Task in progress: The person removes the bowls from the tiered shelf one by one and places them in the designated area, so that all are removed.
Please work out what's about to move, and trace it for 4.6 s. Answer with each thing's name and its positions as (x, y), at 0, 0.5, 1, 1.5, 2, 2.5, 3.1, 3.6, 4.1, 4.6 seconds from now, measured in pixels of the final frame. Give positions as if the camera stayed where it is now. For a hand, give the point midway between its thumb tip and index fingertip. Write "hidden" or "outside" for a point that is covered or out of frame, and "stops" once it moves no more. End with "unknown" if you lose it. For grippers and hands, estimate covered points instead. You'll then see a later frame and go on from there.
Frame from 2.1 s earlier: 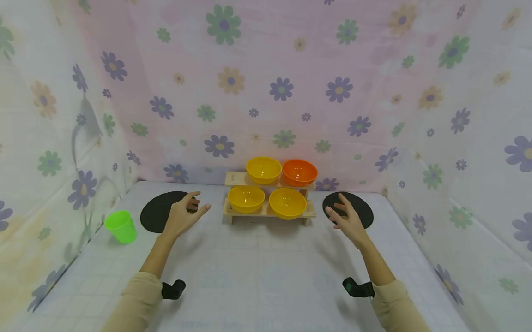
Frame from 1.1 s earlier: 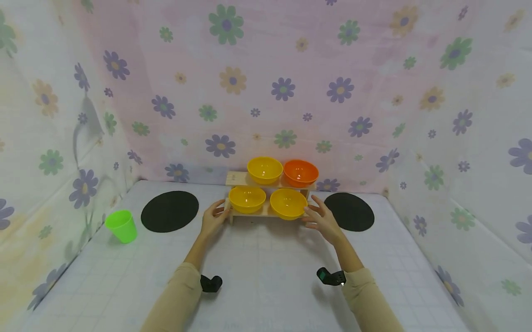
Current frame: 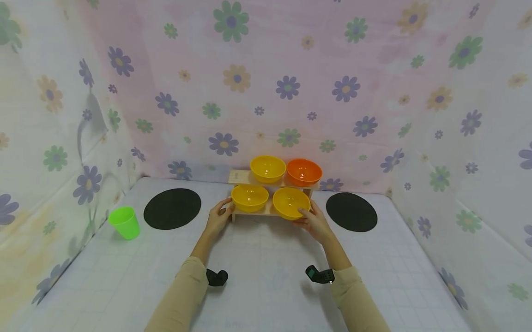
yellow plastic bowl: (292, 204) (294, 210) (291, 221) (284, 227) (272, 234) (259, 238) (249, 240) stops
right hand: (307, 203) (310, 209) (308, 219) (300, 225) (288, 231) (274, 234) (265, 235) (260, 236) (274, 224) (279, 204)

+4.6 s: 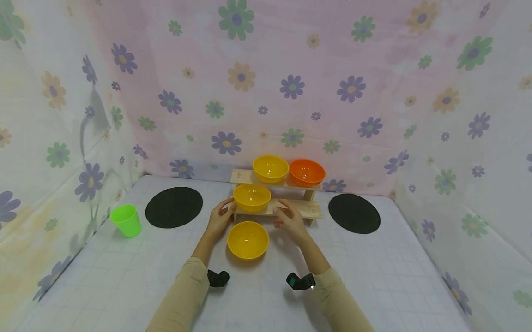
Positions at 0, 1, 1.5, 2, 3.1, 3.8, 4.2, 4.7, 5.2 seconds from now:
yellow plastic bowl: (252, 197) (250, 197) (250, 197) (255, 200) (283, 212) (289, 227) (292, 233) (290, 239) (289, 241)
right hand: (281, 205) (271, 195) (268, 195) (273, 199) (301, 212) (309, 227) (311, 234) (309, 240) (308, 242)

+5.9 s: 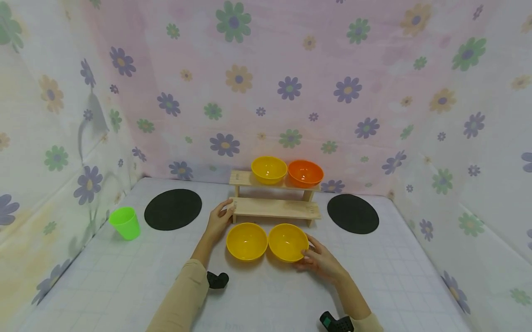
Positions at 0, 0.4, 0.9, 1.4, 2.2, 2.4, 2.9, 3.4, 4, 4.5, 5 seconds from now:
orange plastic bowl: (305, 174) (305, 174) (305, 174) (305, 174) (305, 174) (305, 174) (308, 178) (312, 183) (318, 196) (321, 208) (326, 221)
right hand: (307, 242) (319, 223) (329, 198) (329, 182) (323, 174) (323, 176) (324, 179) (329, 184) (336, 198) (339, 211) (344, 223)

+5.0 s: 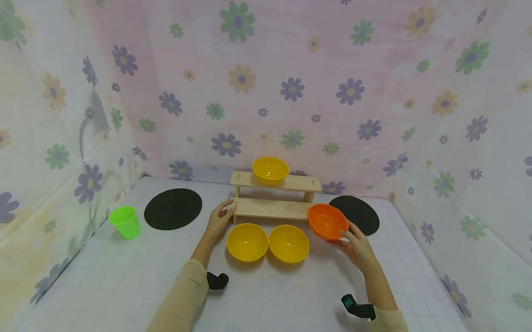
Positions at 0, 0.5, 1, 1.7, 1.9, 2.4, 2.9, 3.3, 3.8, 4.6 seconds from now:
orange plastic bowl: (327, 222) (327, 233) (328, 240) stops
right hand: (345, 225) (347, 235) (347, 242) (347, 244) (347, 245) (350, 242) (357, 221) (352, 203) (331, 187) (296, 177)

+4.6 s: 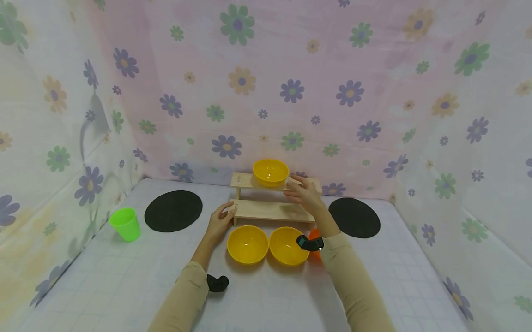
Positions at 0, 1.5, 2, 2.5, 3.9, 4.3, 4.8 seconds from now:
yellow plastic bowl: (271, 172) (267, 179) (270, 184) (277, 190) (307, 218) (322, 221) (341, 227)
right hand: (296, 179) (283, 181) (286, 185) (294, 191) (326, 218) (339, 222) (360, 228)

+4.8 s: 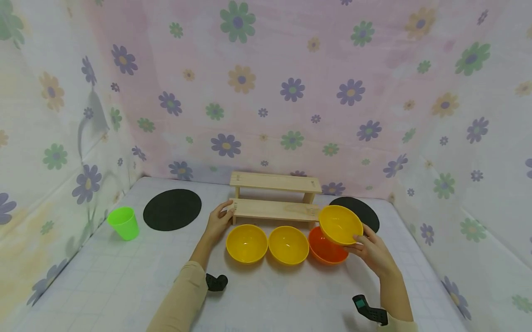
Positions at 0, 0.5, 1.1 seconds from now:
yellow plastic bowl: (341, 226) (360, 230) (367, 240)
right hand: (359, 228) (378, 233) (384, 243)

